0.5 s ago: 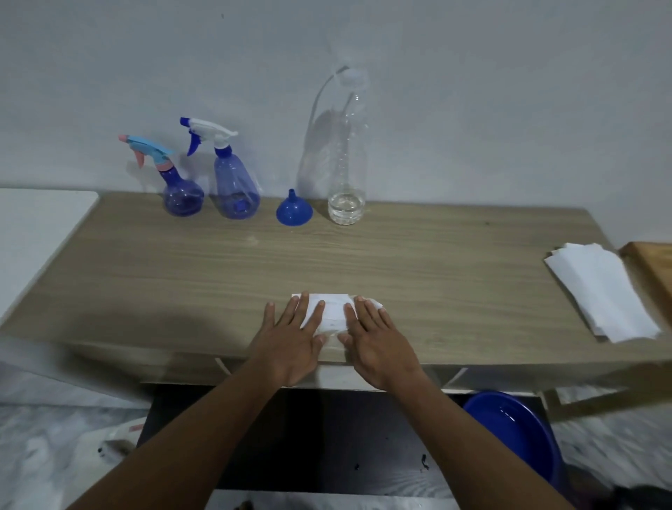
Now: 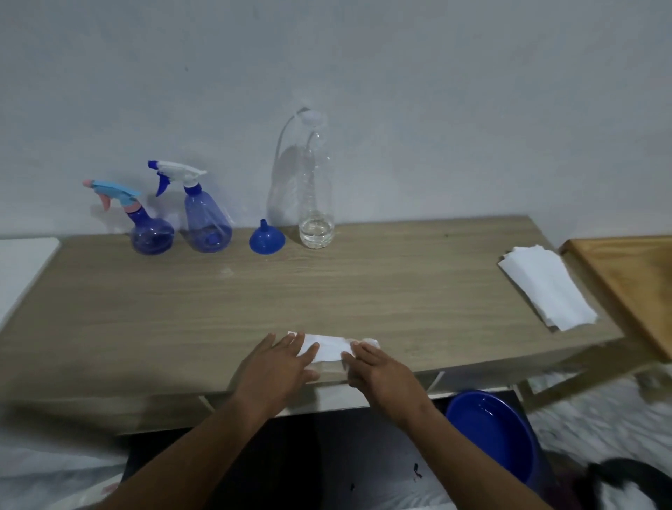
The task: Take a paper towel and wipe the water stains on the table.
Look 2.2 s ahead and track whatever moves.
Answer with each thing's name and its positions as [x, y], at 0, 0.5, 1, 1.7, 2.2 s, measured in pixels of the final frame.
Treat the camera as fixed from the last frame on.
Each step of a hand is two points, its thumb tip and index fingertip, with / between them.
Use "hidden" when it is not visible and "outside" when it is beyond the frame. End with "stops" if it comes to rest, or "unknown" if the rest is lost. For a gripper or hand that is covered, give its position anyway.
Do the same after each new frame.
folded white paper towel: [331, 348] [351, 374] [527, 371] outside outside
left hand: [316, 367]/[318, 335] [327, 363]/[330, 360] [492, 336]/[497, 340] outside outside
right hand: [351, 381]/[343, 357] [383, 376]/[372, 369] [571, 405]/[561, 395] outside outside

